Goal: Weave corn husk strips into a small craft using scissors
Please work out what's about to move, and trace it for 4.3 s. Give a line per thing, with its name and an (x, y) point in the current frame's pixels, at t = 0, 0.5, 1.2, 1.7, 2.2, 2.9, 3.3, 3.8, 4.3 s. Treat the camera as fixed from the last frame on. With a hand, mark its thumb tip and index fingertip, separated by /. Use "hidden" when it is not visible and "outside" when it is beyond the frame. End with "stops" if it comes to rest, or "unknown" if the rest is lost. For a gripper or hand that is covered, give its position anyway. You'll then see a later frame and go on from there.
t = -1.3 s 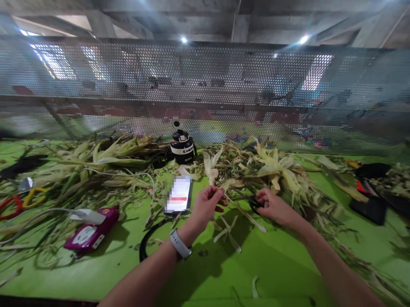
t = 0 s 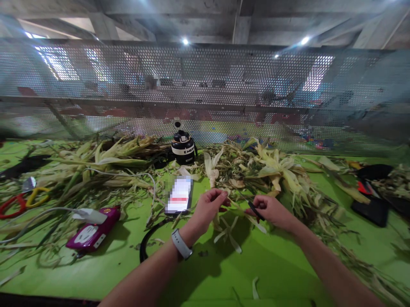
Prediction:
pale corn husk strip: (231, 201) (225, 199) (243, 198) (234, 197) (233, 199) (232, 198) (229, 202) (231, 198) (232, 199)
left hand: (231, 193)/(229, 198) (228, 190)/(228, 191) (236, 200)/(235, 205) (235, 195)/(234, 203) (237, 198)/(234, 209) (240, 202)/(240, 214) (242, 213)/(241, 209) (239, 209)/(236, 210) (242, 211)/(240, 213)
right hand: (244, 212)/(255, 212) (256, 204)/(261, 204) (252, 196)/(256, 204) (238, 216)/(243, 225) (242, 219)/(237, 209) (240, 213)/(243, 207) (243, 210)/(241, 195) (244, 213)/(242, 211) (243, 209)/(244, 213)

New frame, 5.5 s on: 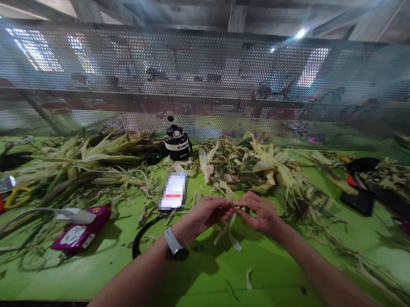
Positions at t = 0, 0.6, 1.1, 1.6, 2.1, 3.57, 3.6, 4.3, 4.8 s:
pale corn husk strip: (229, 194) (231, 195) (233, 194) (232, 198) (233, 198) (232, 200) (232, 200) (233, 198) (231, 202)
right hand: (238, 210)/(231, 208) (237, 204)/(237, 206) (241, 203)/(238, 194) (239, 205)/(235, 205) (240, 203)/(240, 206) (239, 205)/(237, 206) (239, 204)/(238, 206) (245, 198)/(243, 191) (236, 207)/(234, 206)

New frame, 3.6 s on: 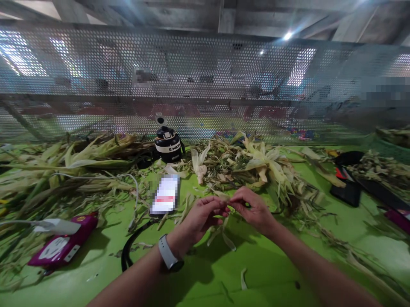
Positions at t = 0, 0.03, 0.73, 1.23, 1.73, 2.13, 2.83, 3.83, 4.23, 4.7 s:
right hand: (231, 204)/(230, 205) (231, 203)/(230, 205) (237, 197)/(235, 190) (228, 206)/(227, 206) (228, 205)/(227, 196) (232, 204)/(229, 192) (231, 207)/(228, 205) (229, 202)/(229, 197) (230, 203)/(228, 192) (231, 203)/(229, 197)

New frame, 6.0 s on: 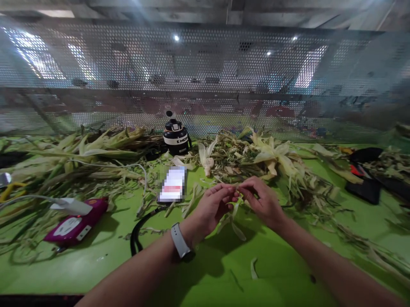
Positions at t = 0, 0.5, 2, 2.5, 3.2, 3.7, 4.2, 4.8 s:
pale corn husk strip: (236, 188) (238, 189) (238, 189) (238, 193) (234, 178) (225, 180) (226, 183) (227, 185)
star-shaped corn husk craft: (231, 221) (231, 221) (231, 221) (231, 221) (236, 190) (233, 189) (238, 193) (236, 195)
right hand: (240, 189)/(239, 190) (241, 188)/(240, 183) (238, 189)/(240, 199) (241, 192)/(243, 195) (249, 183)/(249, 186) (238, 190)/(235, 192) (240, 186)/(240, 189) (240, 190)/(239, 192)

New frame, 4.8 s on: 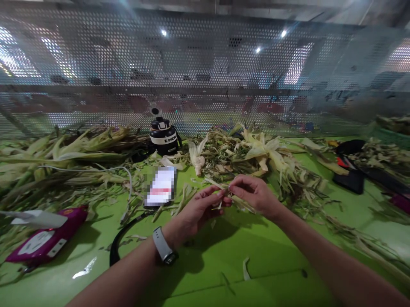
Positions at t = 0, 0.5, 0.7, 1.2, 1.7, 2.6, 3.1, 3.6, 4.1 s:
pale corn husk strip: (217, 184) (217, 183) (217, 194) (215, 192) (211, 191) (216, 194) (215, 191) (212, 188) (211, 188)
right hand: (230, 189)/(229, 191) (232, 186)/(232, 188) (231, 188)/(230, 190) (232, 188)/(230, 190) (228, 189)/(228, 194) (228, 190)/(232, 189) (227, 191)/(221, 187) stops

